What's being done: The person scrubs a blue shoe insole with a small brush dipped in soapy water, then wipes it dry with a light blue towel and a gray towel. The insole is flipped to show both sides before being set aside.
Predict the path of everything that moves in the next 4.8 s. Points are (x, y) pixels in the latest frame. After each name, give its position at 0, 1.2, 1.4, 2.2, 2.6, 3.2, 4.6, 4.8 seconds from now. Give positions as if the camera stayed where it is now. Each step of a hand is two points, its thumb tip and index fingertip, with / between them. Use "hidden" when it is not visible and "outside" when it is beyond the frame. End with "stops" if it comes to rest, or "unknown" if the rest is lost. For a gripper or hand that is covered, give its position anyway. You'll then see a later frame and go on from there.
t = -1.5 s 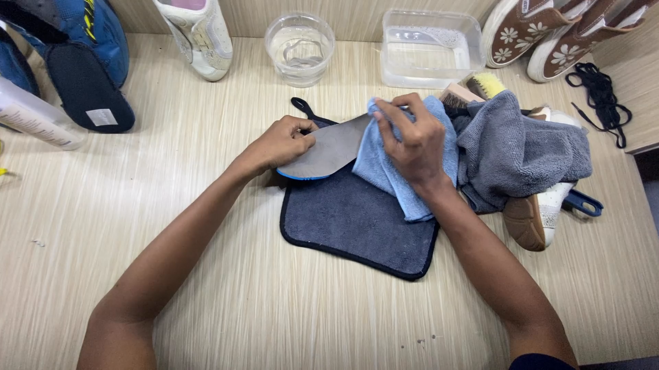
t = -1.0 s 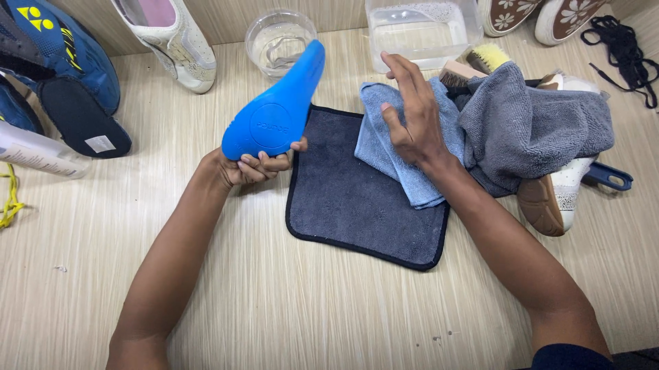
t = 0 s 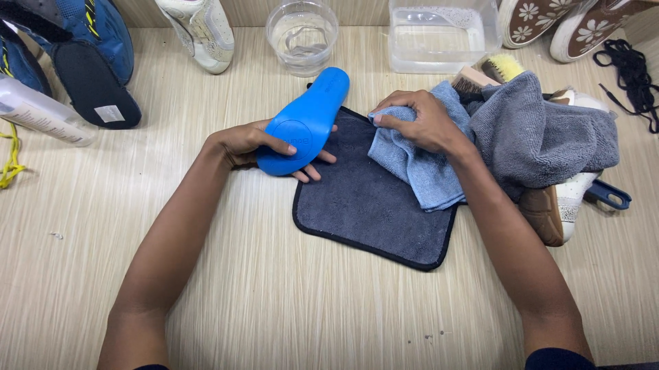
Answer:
blue shoe insole: (306, 121) (324, 130) (328, 131) (320, 147) (342, 154) (341, 151) (331, 150) (329, 149)
light blue towel: (422, 149) (418, 153) (458, 214) (436, 191) stops
left hand: (294, 157)/(332, 126) (328, 115)/(340, 91) (321, 100)/(341, 93) (327, 122)/(336, 102) (352, 124)/(362, 104) (349, 124)/(360, 100) (352, 136)/(342, 90) (373, 157)/(320, 83)
right hand: (375, 118)/(370, 115) (426, 111)/(438, 124) (438, 186)/(456, 159) (477, 112)/(477, 94) (491, 72)/(502, 68) (469, 128)/(459, 104) (447, 31)/(438, 24) (450, 19)/(447, 14)

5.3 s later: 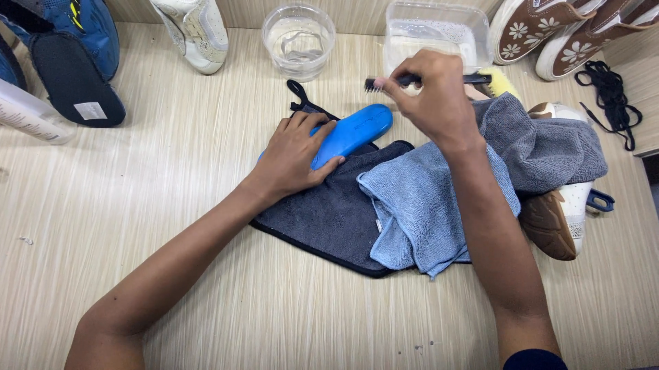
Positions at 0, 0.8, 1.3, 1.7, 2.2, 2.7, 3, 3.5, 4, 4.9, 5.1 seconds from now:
small black brush: (427, 81) (414, 95) (414, 97) (399, 102) (417, 92) (420, 94) (421, 92) (389, 111) (428, 93) (420, 102) (424, 103)
left hand: (343, 159)/(336, 122) (339, 163)/(335, 132) (341, 168)/(337, 131) (346, 166)/(339, 135) stops
right hand: (372, 83)/(390, 82) (374, 103)/(381, 101) (370, 99)/(381, 107) (362, 111)/(371, 105) (393, 91)/(396, 97) (392, 93)/(391, 106) (396, 90)/(395, 105) (358, 117)/(366, 137) (403, 89)/(402, 110) (392, 92)/(391, 118) (400, 91)/(397, 118)

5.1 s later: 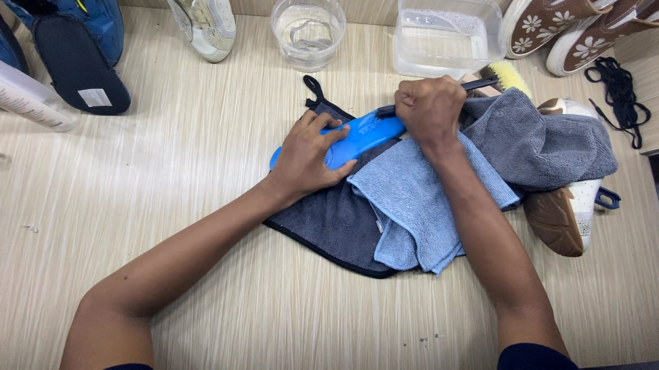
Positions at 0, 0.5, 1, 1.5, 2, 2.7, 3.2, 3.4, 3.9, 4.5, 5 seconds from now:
blue shoe insole: (345, 142) (344, 142) (336, 139) (342, 140) (358, 128) (365, 121) (366, 122) (367, 122) (368, 123) (367, 123) (362, 126)
small black brush: (437, 97) (421, 115) (437, 101) (426, 102) (450, 80) (483, 47) (469, 45) (472, 44) (472, 39) (430, 69) (441, 92)
left hand: (355, 161)/(348, 130) (357, 161)/(347, 127) (333, 140)/(338, 110) (332, 130)/(342, 106) (346, 115)/(344, 94) (346, 125)/(351, 95) (345, 125)/(352, 104) (345, 126)/(354, 108) (344, 123)/(354, 107) (336, 124)/(353, 108) (338, 127)/(354, 113)
right hand: (412, 83)/(408, 111) (391, 107)/(394, 133) (412, 91)/(414, 114) (400, 93)/(403, 116) (442, 58)/(441, 69) (465, 31)/(471, 18) (467, 43)/(463, 38) (475, 43)/(465, 28) (461, 35)/(475, 32) (428, 71)/(430, 65) (414, 82)/(433, 94)

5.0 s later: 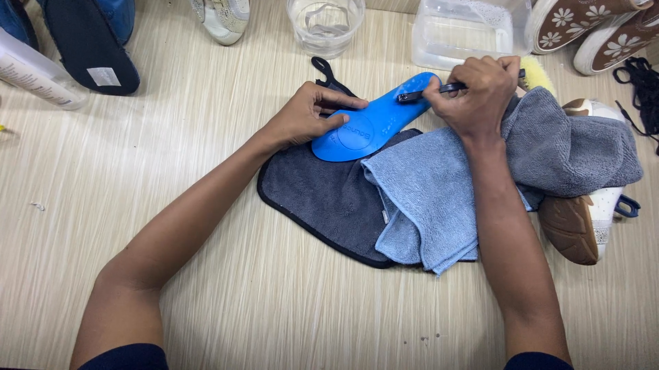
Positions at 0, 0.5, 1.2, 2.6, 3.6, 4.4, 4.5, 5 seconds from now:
blue shoe insole: (375, 119) (376, 122) (374, 122) (329, 118) (333, 116) stops
small black brush: (459, 86) (467, 86) (479, 86) (451, 101) (425, 103) (427, 93) (415, 103) (453, 82)
left hand: (349, 118)/(367, 105) (353, 126)/(368, 105) (339, 124)/(361, 93) (351, 140)/(348, 99) (357, 130)/(346, 89) (361, 136)/(350, 93) stops
right hand: (432, 75)/(451, 88) (446, 71)/(456, 86) (461, 68)/(464, 84) (426, 83)/(437, 108) (393, 89)/(405, 113) (396, 79)/(400, 97) (386, 91)/(393, 114) (430, 66)/(433, 77)

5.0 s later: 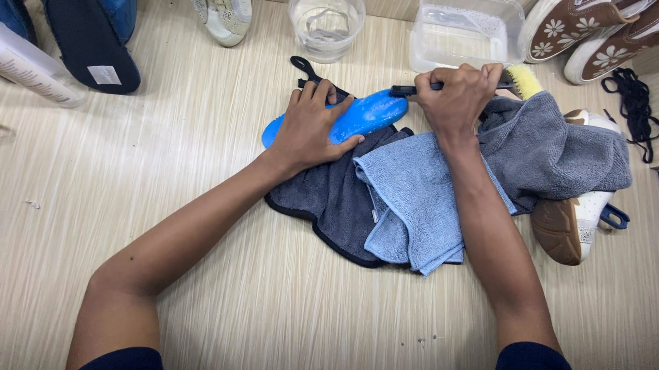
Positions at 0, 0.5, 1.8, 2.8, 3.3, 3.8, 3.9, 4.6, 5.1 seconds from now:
small black brush: (451, 87) (427, 98) (450, 91) (447, 93) (430, 99) (431, 95) (428, 100) (445, 78) (510, 38)
left hand: (363, 140)/(352, 97) (364, 140)/(351, 99) (362, 142)/(354, 100) (367, 146)/(353, 106) (363, 136)/(351, 106) (358, 138)/(353, 106) (358, 138)/(354, 106) (367, 139)/(355, 108) (353, 122)/(339, 93)
right hand: (429, 72)/(432, 82) (407, 87)/(407, 109) (426, 74)/(424, 86) (424, 72)/(424, 92) (408, 83)/(407, 107) (410, 77)/(409, 102) (409, 82)/(403, 108) (417, 50)/(428, 84) (497, 30)/(502, 12)

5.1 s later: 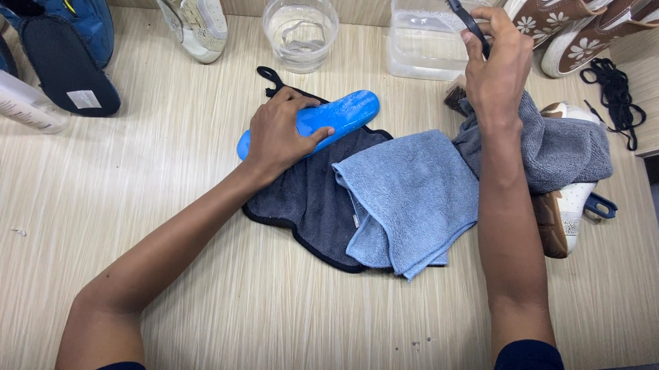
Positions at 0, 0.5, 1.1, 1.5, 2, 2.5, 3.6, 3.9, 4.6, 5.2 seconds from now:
blue shoe insole: (311, 123) (305, 121) (302, 123) (295, 127) (292, 115) (321, 111) stops
light blue towel: (406, 199) (406, 199) (435, 201) (429, 205) (439, 202) (446, 219) stops
small black brush: (480, 39) (421, 83) (409, 197) (376, 143) (395, 134) (479, 42) (481, 23) (466, 22) (481, 14) (405, 92)
dark gray square cloth with black trim: (315, 188) (315, 188) (315, 188) (317, 178) (329, 161) (323, 156) stops
left hand: (334, 130)/(318, 103) (328, 126)/(307, 103) (337, 148)/(305, 101) (331, 147)/(287, 98) (332, 131)/(280, 90) (337, 143)/(330, 70) (338, 129)/(332, 90) (336, 129)/(330, 91) (335, 129)/(329, 90) (332, 132)/(324, 96)
right hand: (467, 32)/(470, 14) (389, 100)/(413, 97) (431, 218)/(413, 194) (367, 159)/(374, 143) (405, 165)/(387, 120) (469, 86)/(474, 69) (473, 9)/(478, 14) (468, 17)/(480, 9) (493, 6)/(508, 4) (427, 75)/(425, 80)

